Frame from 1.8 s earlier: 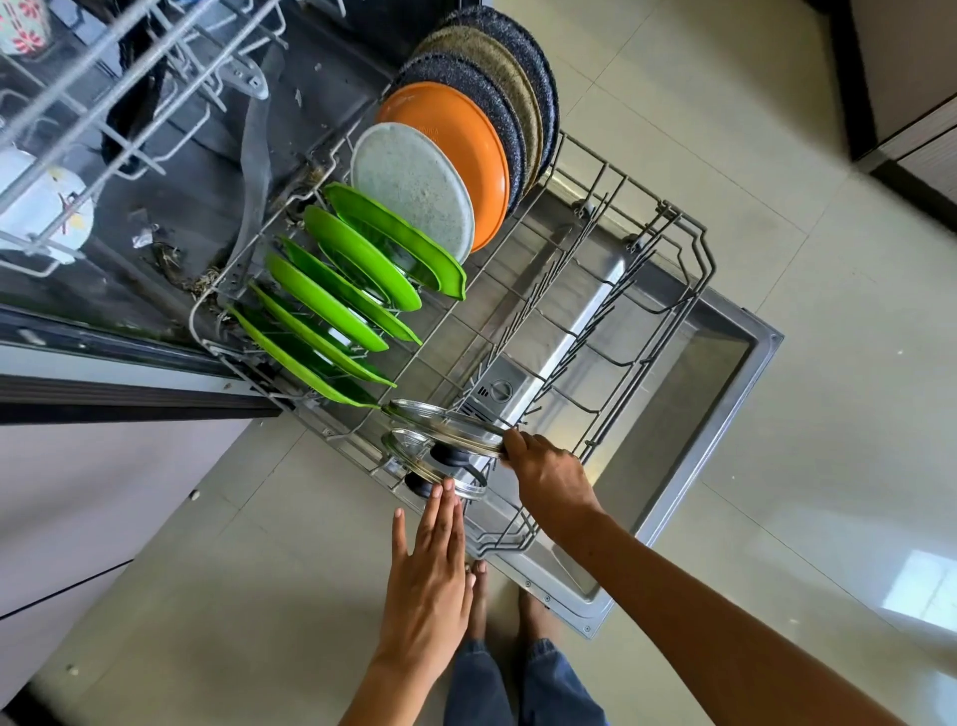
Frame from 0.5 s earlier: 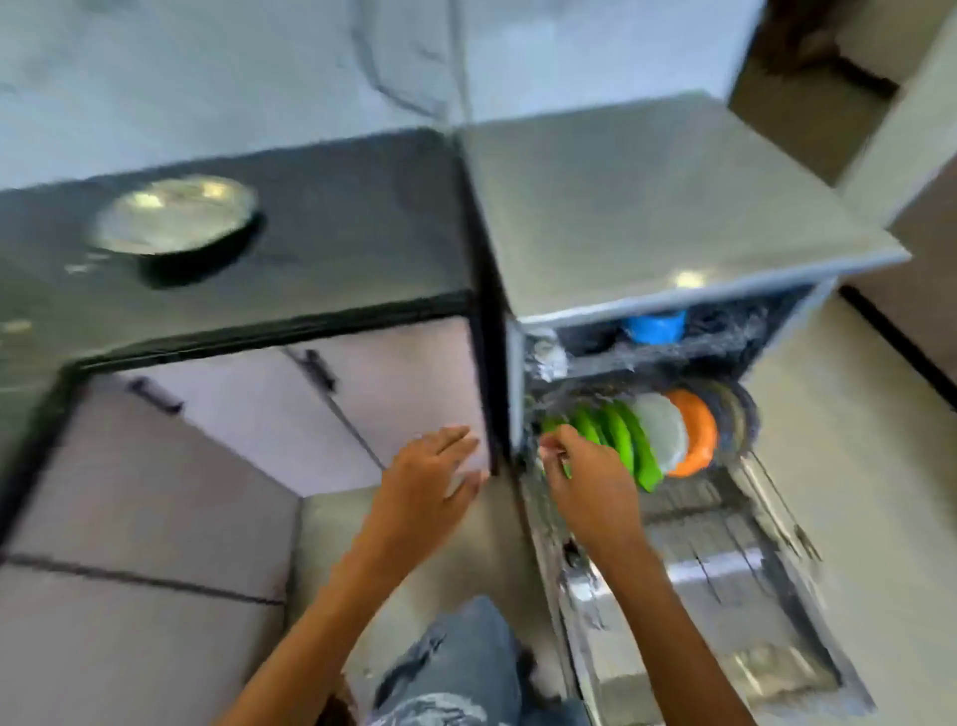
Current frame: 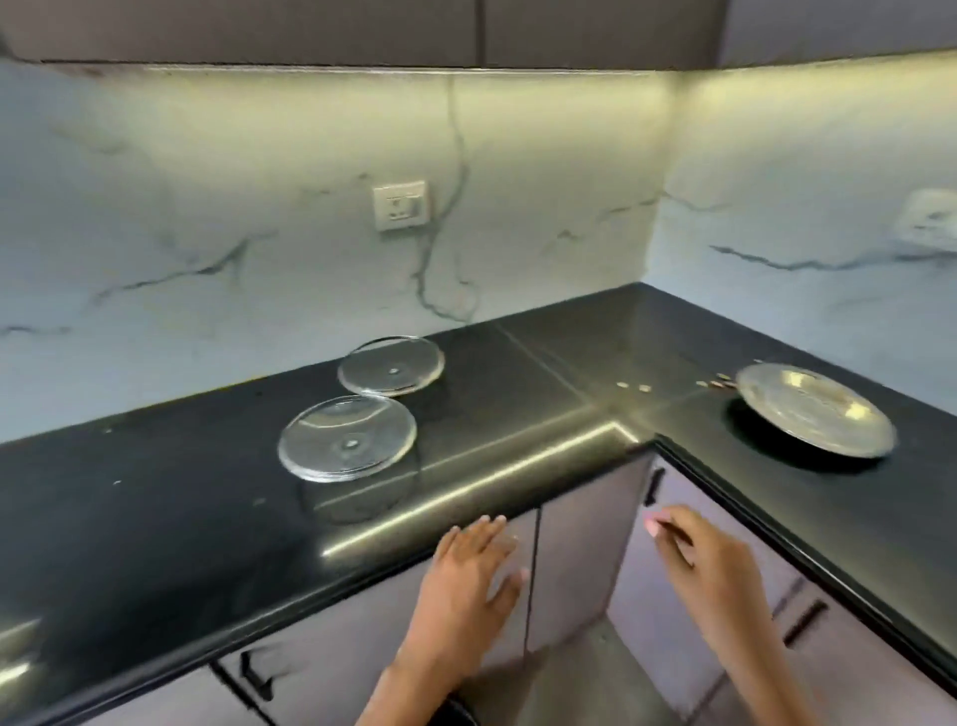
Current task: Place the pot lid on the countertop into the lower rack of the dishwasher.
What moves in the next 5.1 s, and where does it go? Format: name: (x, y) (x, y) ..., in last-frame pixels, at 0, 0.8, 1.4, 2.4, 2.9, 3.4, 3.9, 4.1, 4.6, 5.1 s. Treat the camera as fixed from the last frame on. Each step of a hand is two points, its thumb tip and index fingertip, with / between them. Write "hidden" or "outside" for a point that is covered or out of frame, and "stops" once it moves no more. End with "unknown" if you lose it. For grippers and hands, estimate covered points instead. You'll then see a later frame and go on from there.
large glass pot lid with black knob: (347, 437) (347, 414) (492, 466) outside outside outside outside outside outside outside
left hand: (525, 577)/(523, 560) (371, 478)/(388, 457) (478, 513)/(502, 487) outside outside outside outside outside outside outside
right hand: (654, 540)/(650, 533) (477, 419)/(474, 418) (654, 535)/(648, 532) unknown

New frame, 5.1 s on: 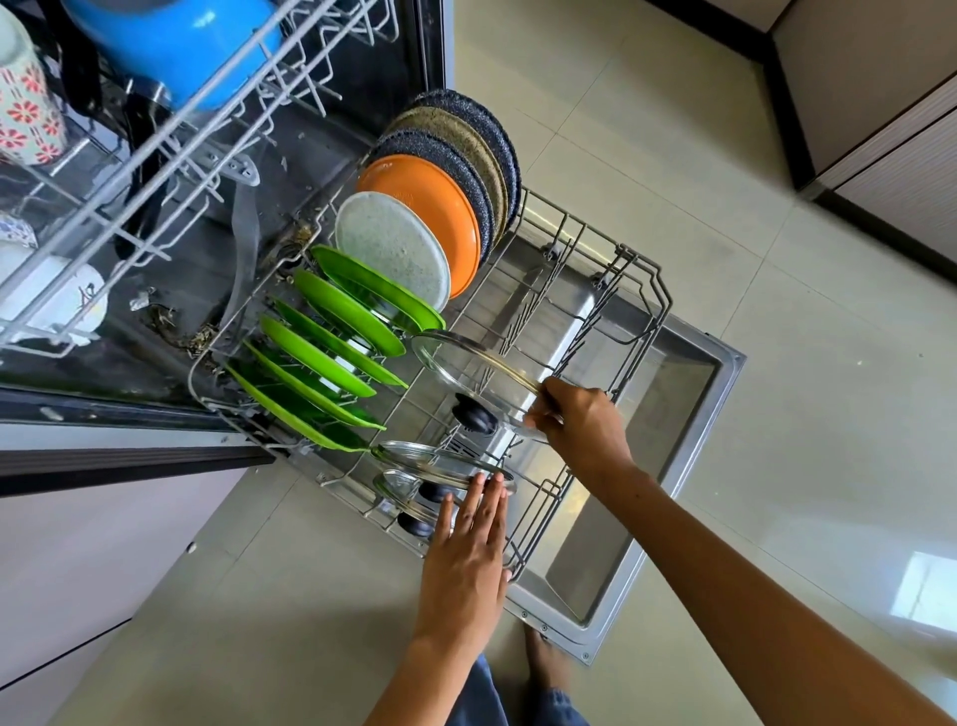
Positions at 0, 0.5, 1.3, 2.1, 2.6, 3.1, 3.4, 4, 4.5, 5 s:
large glass pot lid with black knob: (484, 386) (507, 396) hidden hidden hidden hidden hidden hidden (525, 389) (525, 389)
large glass pot lid with black knob: hidden hidden hidden hidden hidden hidden hidden hidden (772, 327) (661, 251)
right hand: (534, 411)/(541, 414) (554, 423)/(564, 412) outside unknown

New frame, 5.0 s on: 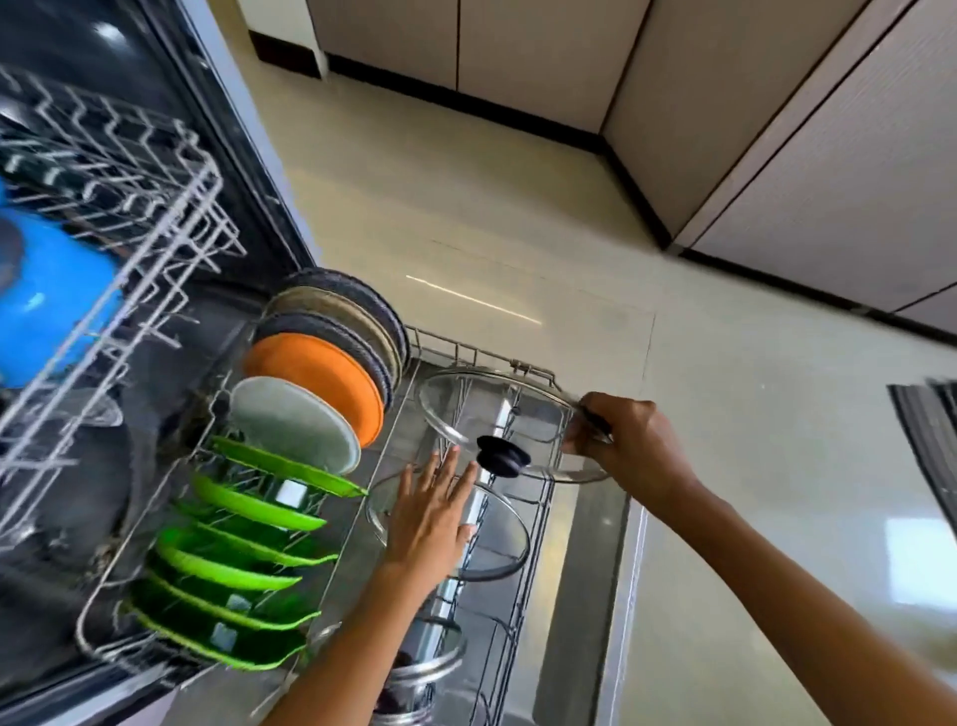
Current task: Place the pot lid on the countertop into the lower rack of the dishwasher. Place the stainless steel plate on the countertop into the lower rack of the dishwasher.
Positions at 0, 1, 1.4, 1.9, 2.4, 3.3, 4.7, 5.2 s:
large glass pot lid with black knob: (516, 425) (463, 450) (459, 470) (459, 465) (469, 473) stops
left hand: (469, 544)/(466, 470) (448, 589)/(453, 523) (452, 610)/(458, 525) (462, 551)/(467, 481) (335, 681)/(333, 604) unknown
right hand: (562, 441)/(573, 437) (490, 449)/(493, 434) (486, 462)/(483, 442) (512, 464)/(507, 413) (509, 607)/(463, 586) unknown

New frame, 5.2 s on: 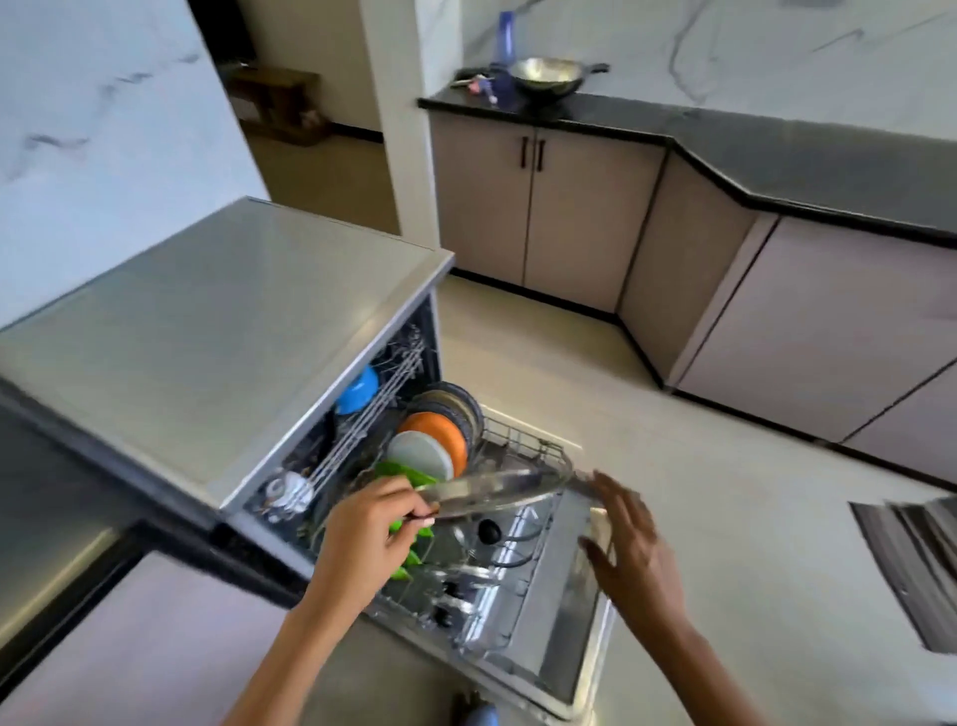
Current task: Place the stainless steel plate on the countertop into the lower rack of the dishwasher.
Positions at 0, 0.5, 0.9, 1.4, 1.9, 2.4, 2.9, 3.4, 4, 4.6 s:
stainless steel plate: (490, 489) (540, 430) (536, 417) (537, 418) (530, 439) (521, 448) stops
left hand: (423, 524)/(424, 521) (494, 465)/(479, 449) (535, 475)/(528, 448) (521, 476)/(520, 472) (505, 505)/(519, 471) (512, 505)/(522, 469) (521, 480)/(526, 449) (519, 491)/(518, 462) (565, 612)/(531, 576) (552, 573)/(516, 547)
right hand: (582, 545)/(589, 482) (587, 465)/(582, 461) (570, 437)/(569, 438) (563, 425)/(565, 425) (550, 438)/(550, 436) (543, 445)/(544, 442) (549, 450)/(553, 443) (570, 484)/(562, 469) (578, 560)/(544, 533) (558, 546)/(523, 525)

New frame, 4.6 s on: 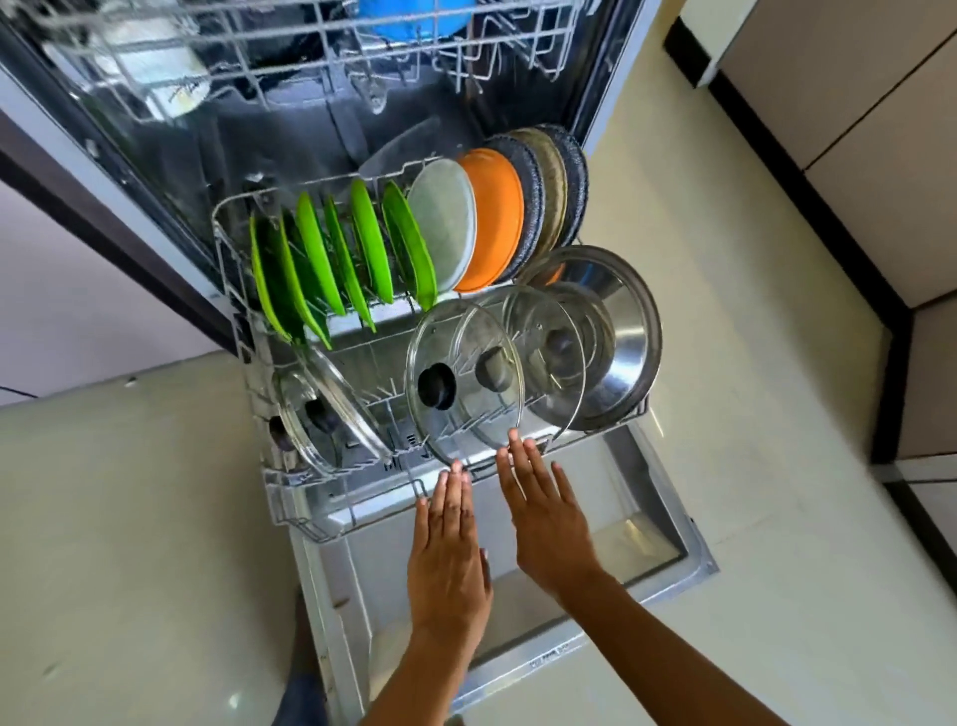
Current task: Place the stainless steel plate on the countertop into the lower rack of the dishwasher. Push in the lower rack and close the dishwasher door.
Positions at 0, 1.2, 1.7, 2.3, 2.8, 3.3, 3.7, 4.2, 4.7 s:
lower wire dishwasher rack: (431, 337) (390, 203) (385, 173) (391, 182) stops
stainless steel dishwasher door: (478, 501) (478, 501) (478, 501) (478, 501) (478, 501) (472, 483) (479, 480) (520, 472) (475, 250)
left hand: (481, 568)/(462, 482) (387, 320)/(384, 244) (401, 260)/(361, 187) (370, 318)/(357, 256) (446, 719)/(426, 649) (416, 716)/(433, 679) outside/(430, 699) (336, 705)/(361, 617) outside
right hand: (527, 542)/(504, 463) (437, 309)/(421, 232) (397, 265)/(399, 178) (451, 294)/(436, 226) outside/(515, 629) (501, 685)/(483, 642) (505, 699)/(488, 662) (492, 709)/(425, 594) (415, 333)/(338, 147)

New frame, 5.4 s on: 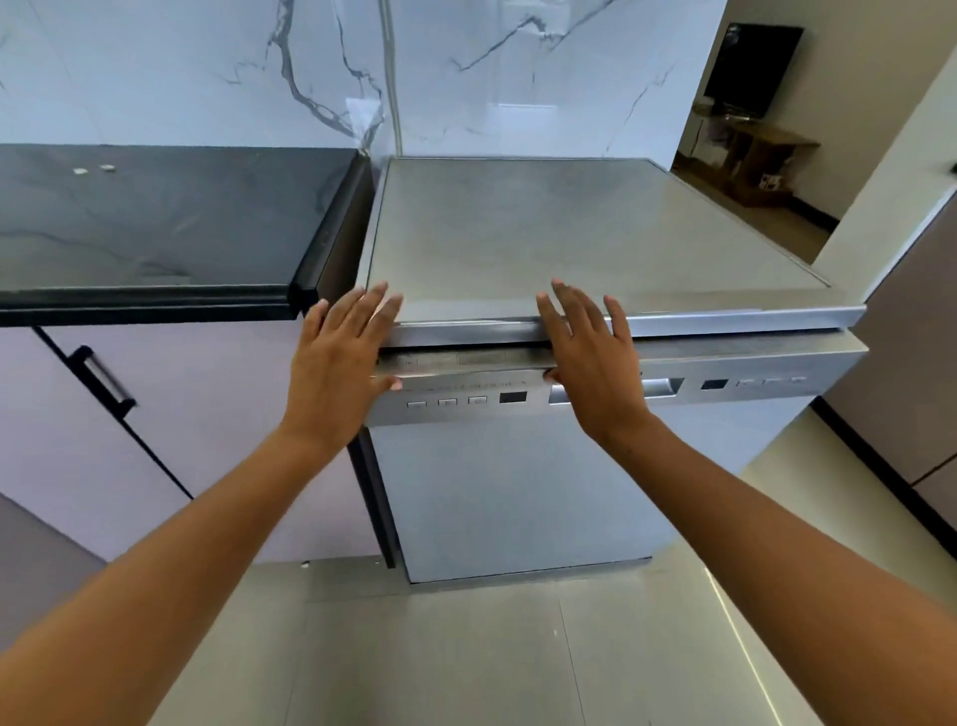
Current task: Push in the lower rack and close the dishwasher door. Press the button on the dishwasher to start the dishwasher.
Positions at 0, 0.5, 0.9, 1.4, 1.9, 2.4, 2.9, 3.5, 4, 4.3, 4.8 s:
left hand: (391, 388)/(392, 310) (380, 363)/(388, 313) (377, 363)/(388, 313) (380, 367)/(389, 313) (382, 363)/(389, 312) (378, 366)/(386, 313) (378, 363)/(385, 311) (380, 365)/(384, 313) (380, 362)/(385, 313) (380, 360)/(385, 313) (377, 368)/(386, 314)
right hand: (556, 378)/(553, 302) (556, 342)/(552, 316) (558, 345)/(552, 318) (463, 453)/(436, 394) (448, 457)/(427, 388) (429, 431)/(419, 372) (480, 527)/(473, 468) (473, 510)/(476, 463) (479, 511)/(471, 457) (467, 501)/(468, 452) (472, 502)/(472, 454)

